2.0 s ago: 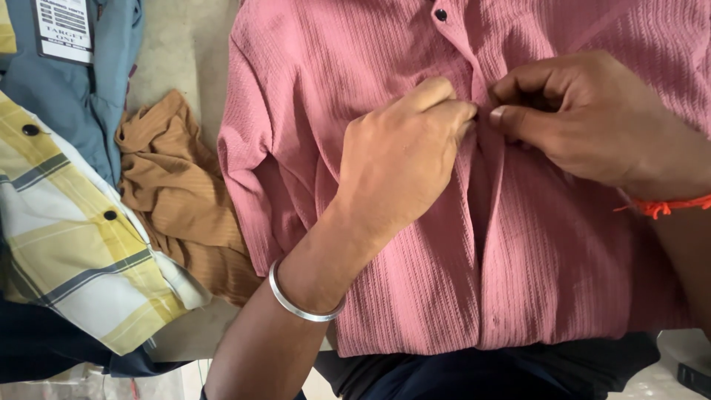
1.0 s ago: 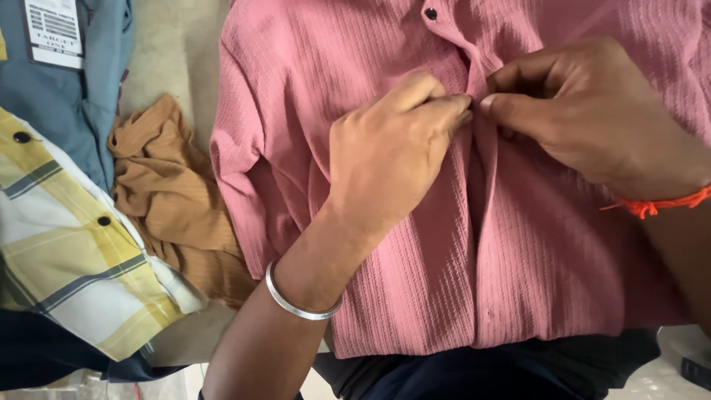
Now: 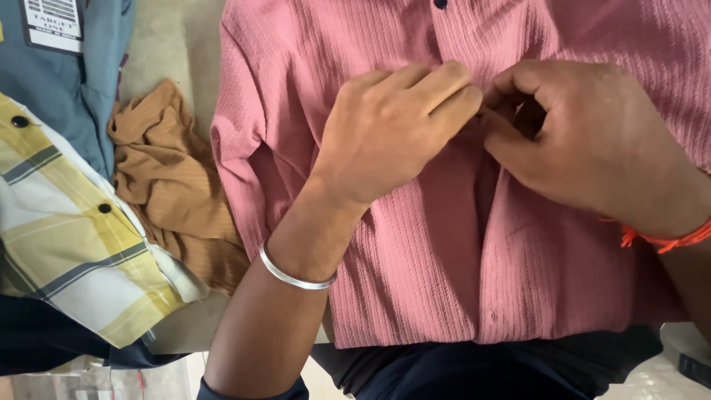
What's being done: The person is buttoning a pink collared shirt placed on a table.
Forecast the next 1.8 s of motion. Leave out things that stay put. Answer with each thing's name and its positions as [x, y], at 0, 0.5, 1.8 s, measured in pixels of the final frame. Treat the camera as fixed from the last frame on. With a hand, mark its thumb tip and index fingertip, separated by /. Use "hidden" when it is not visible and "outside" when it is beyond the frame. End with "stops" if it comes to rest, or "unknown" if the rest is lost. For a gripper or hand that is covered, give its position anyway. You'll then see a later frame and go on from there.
left hand: [455, 100]/[464, 93] [453, 88]/[458, 71] [455, 102]/[467, 88]
right hand: [484, 130]/[498, 104] [488, 121]/[496, 105] [496, 107]/[527, 109]

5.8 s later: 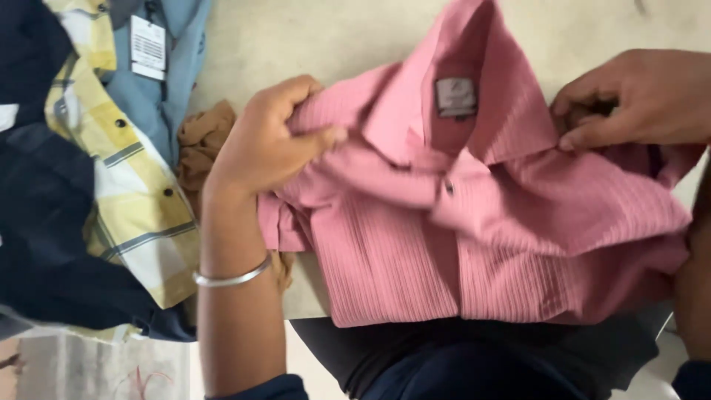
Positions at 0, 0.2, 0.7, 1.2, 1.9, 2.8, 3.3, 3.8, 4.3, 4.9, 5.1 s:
pink ribbed collared shirt: [472, 222] [471, 216] [476, 214] [463, 124] [494, 98] [484, 40] [489, 41] [493, 57] [502, 62] [515, 59] [512, 60]
left hand: [340, 135]/[316, 115] [315, 183]/[303, 147] [193, 229]/[190, 172] outside [427, 64]/outside [449, 71]/[445, 54] [428, 73]/[438, 58] [539, 215]/[496, 175] [456, 217]/[447, 210] [541, 261]/[508, 234] [551, 259]/[498, 218]
right hand: [570, 154]/[560, 128] [568, 182]/[557, 115] unknown

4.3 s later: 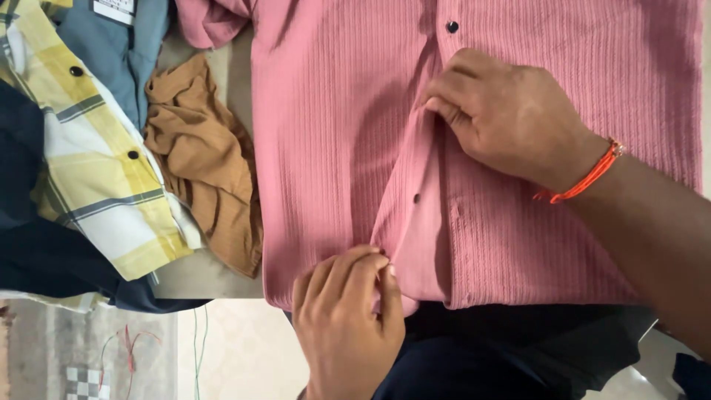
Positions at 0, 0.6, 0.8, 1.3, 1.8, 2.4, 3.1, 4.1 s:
pink ribbed collared shirt: [439, 128] [451, 127] [449, 124] [446, 120] [451, 119] [456, 123] [462, 130] [463, 133]
left hand: [387, 268]/[380, 261] [454, 314]/[431, 286] [466, 309]/[428, 265] [436, 297]/[418, 263] [408, 318]/[418, 283] [422, 280]/[408, 253] [462, 270]/[415, 249] [418, 262]/[402, 251]
right hand: [430, 106]/[434, 96] [444, 126]/[427, 92] [450, 129]/[428, 91] [468, 154]/[418, 65] [473, 111]/outside [463, 200]/[429, 88] [515, 242]/[468, 267] [525, 251]/[457, 274]

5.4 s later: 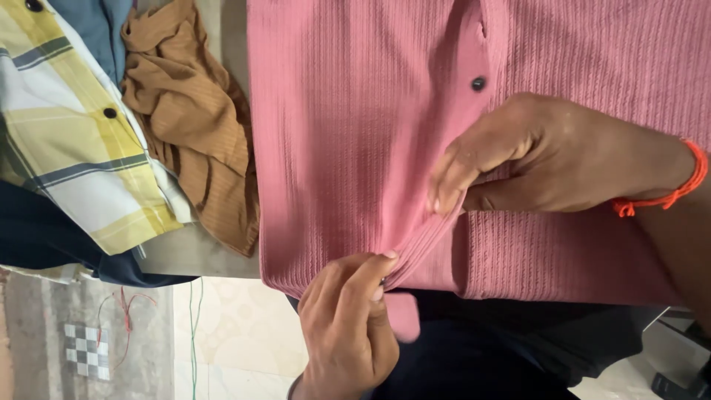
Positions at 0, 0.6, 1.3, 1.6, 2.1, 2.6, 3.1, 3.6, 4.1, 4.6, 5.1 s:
pink ribbed collared shirt: [475, 113] [476, 114] [469, 122] [471, 130] [465, 126] [463, 122] [468, 119] [496, 118] [505, 126] [501, 128] [496, 128]
left hand: [378, 280]/[380, 254] [372, 291]/[366, 283] [396, 317]/[388, 307] [358, 339]/[375, 320] [364, 324]/[365, 308] [396, 331]/[394, 301] [400, 391]/[414, 369] [493, 78]/[483, 44] [497, 110]/[475, 95] [487, 108]/[475, 94] [480, 119]/[472, 103]
right hand: [471, 211]/[446, 210] [476, 201]/[450, 201] [492, 224]/[462, 231] [498, 64]/[492, 64] [493, 64]/[504, 43] [495, 58]/[522, 51] [492, 54]/[516, 50] [511, 67]/[546, 52] [509, 86]/[538, 70] [537, 61]/[562, 56] [547, 44]/[549, 57]

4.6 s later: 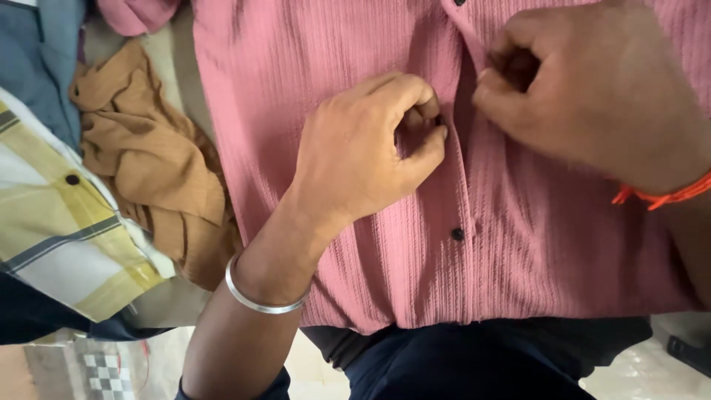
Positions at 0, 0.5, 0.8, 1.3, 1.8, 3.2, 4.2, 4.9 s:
left hand: [439, 132]/[424, 119] [435, 141]/[425, 125] [428, 142]/[409, 137] [439, 134]/[416, 131] [441, 132]/[421, 120] [442, 134]/[423, 120] [455, 135]/[435, 124] [451, 126]/[446, 114]
right hand: [485, 74]/[510, 65] [492, 56]/[498, 67] [448, 124]/[492, 111] [473, 125]/[484, 102] [489, 100]/[481, 86] [465, 120]/[479, 99] [483, 107]/[472, 107] [474, 103]/[472, 105]

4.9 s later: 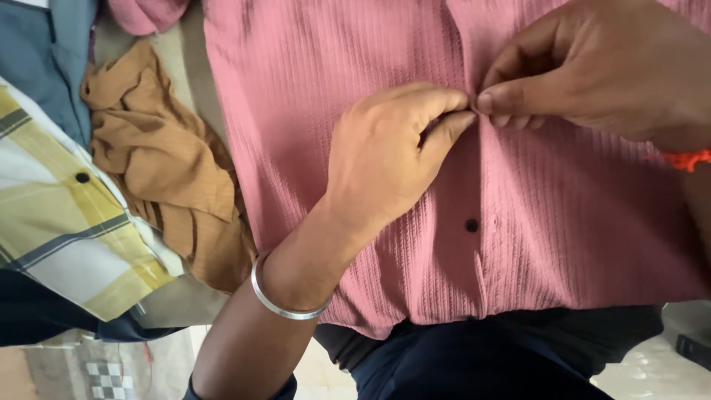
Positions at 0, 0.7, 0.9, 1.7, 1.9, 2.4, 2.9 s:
left hand: [470, 115]/[465, 104] [488, 117]/[457, 126] [476, 118]/[461, 115] [449, 122]/[460, 104] [452, 121]/[459, 106] [450, 123]/[460, 96] [453, 118]/[462, 89]
right hand: [491, 95]/[489, 98] [493, 96]/[479, 95] [493, 97]/[478, 96] [493, 110]/[489, 100] [493, 111]/[491, 102] [491, 119]/[489, 106] [479, 138]/[494, 119]

